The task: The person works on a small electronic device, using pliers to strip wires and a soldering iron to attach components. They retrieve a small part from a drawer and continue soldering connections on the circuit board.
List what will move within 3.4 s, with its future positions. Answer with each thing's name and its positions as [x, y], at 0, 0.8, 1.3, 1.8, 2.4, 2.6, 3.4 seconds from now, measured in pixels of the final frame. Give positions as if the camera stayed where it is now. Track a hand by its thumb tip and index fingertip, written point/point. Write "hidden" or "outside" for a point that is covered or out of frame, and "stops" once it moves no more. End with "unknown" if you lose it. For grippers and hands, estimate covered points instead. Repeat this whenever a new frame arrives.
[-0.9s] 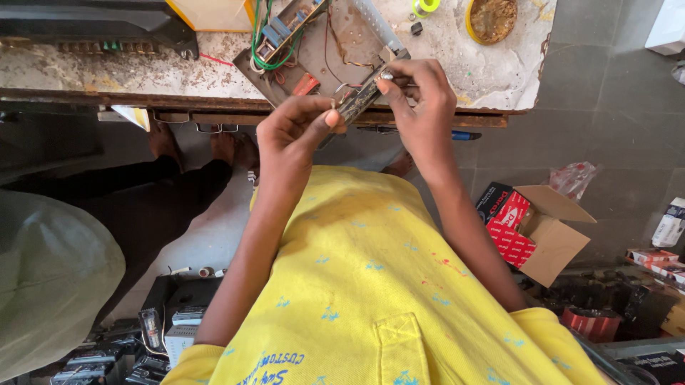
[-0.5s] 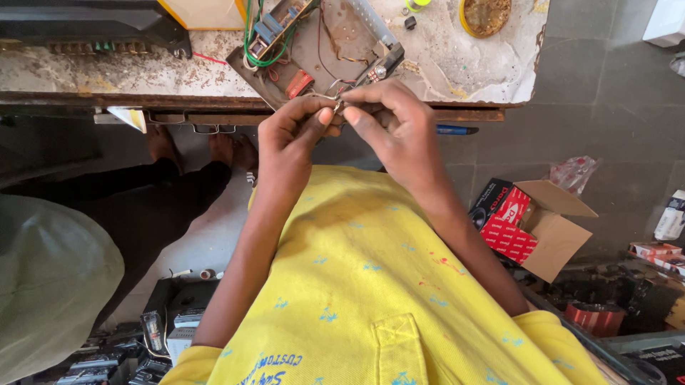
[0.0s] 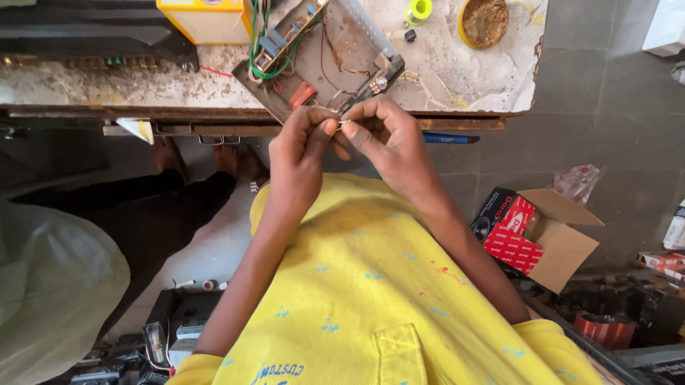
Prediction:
round yellow tin of soldering flux: [483, 21] [485, 20] [362, 96] [373, 89] [430, 53] [469, 56] [464, 61]
thin white wire: [336, 120] [334, 105] [331, 87] [329, 93] [343, 93] [334, 93] [352, 99]
small metal potentiometer: [378, 84] [378, 84] [378, 84] [378, 84] [378, 84] [378, 84] [364, 88]
left hand: [331, 124]/[335, 120] [335, 121]/[330, 116] [338, 98]/[335, 92] [336, 100]/[330, 101] [348, 103]/[345, 100] [338, 106]/[333, 100] [356, 105]/[355, 105]
right hand: [347, 127]/[349, 118] [463, 40]/outside [358, 119]/[391, 90] [376, 104]/[394, 90] [412, 88]/[479, 40] [440, 60]/[508, 33] [377, 80]/[373, 76]

